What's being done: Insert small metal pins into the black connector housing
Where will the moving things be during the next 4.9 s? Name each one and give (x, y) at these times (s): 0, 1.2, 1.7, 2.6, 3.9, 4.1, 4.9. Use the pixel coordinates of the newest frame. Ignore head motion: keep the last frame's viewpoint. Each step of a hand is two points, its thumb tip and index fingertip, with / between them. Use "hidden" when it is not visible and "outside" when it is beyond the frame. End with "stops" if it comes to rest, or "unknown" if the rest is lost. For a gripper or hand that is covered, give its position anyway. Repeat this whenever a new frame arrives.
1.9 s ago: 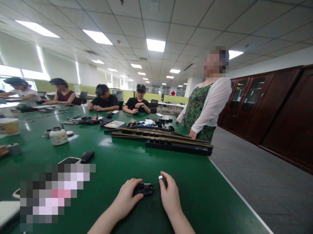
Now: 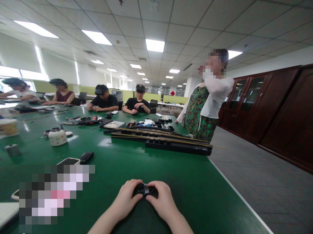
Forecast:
right hand: (150, 197)/(147, 187) (150, 191)/(149, 181) (150, 188)/(149, 182) (151, 189)/(149, 179) (149, 189)/(147, 185) stops

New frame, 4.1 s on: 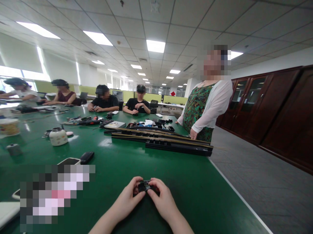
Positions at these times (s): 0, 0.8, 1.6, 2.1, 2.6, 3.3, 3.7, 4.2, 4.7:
small metal connector plug: (148, 187) (148, 186) (158, 177) (162, 176) (160, 176) (147, 188) stops
right hand: (150, 190)/(148, 186) (150, 189)/(148, 185) (159, 178)/(159, 173) (162, 177)/(161, 172) (160, 178)/(159, 173) (148, 191)/(146, 187) (149, 191)/(145, 187) (148, 192)/(145, 189) (149, 193)/(148, 182)

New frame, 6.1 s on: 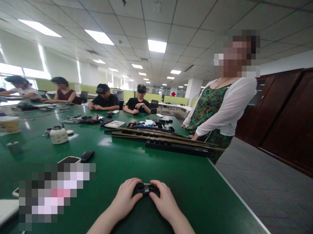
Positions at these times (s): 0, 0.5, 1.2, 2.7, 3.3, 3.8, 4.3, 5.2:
small metal connector plug: (147, 190) (146, 190) (146, 189) (154, 183) (163, 175) (164, 174) (155, 183) (145, 192)
right hand: (152, 194)/(150, 182) (152, 193)/(150, 182) (150, 193)/(147, 185) (155, 185)/(154, 179) (164, 177)/(163, 172) (163, 177)/(164, 172) (155, 185)/(154, 181) (146, 196)/(143, 190)

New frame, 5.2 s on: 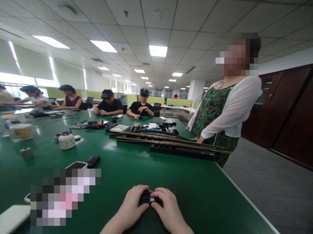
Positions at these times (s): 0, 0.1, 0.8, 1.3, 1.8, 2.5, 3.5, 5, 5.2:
black plastic housing: (148, 197) (148, 196) (150, 191) (151, 190) (151, 191) stops
small metal connector plug: (152, 199) (151, 199) (152, 194) (152, 192) (152, 192) (152, 194) (158, 188) (170, 181) (168, 182)
left hand: (145, 204)/(149, 189) (145, 203)/(149, 189) (147, 201)/(149, 184) (150, 199)/(149, 181) (151, 198)/(148, 180) (152, 199)/(149, 184) (150, 201)/(150, 187) stops
right hand: (153, 203)/(149, 197) (153, 204)/(149, 197) (157, 199)/(156, 184) (157, 196)/(156, 183) (156, 195)/(156, 184) (154, 198)/(152, 190) (159, 190)/(158, 185) (170, 183)/(169, 176) (168, 184)/(168, 177)

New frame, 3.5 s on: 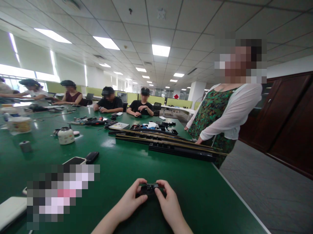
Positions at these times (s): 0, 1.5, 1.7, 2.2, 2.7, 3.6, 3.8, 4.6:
small metal connector plug: (156, 186) (167, 179) (166, 180) (154, 186) (150, 194) stops
right hand: (157, 188)/(156, 183) (168, 181)/(167, 174) (165, 182)/(166, 176) (155, 189)/(154, 183) (152, 199)/(150, 193) (154, 197)/(152, 185) stops

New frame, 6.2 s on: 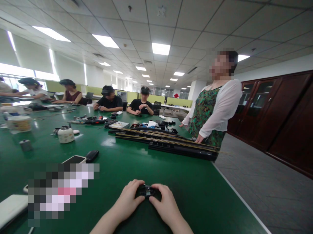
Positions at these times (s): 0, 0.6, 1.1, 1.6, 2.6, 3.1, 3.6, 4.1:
small metal connector plug: (148, 193) (149, 193) (149, 194) (150, 191) (167, 178) (164, 181) (150, 189) (149, 193)
right hand: (153, 198)/(151, 188) (152, 197)/(149, 191) (151, 197)/(148, 191) (153, 194)/(150, 189) (168, 179)/(169, 173) (164, 182)/(163, 176) (152, 191)/(150, 186) (151, 197)/(147, 192)

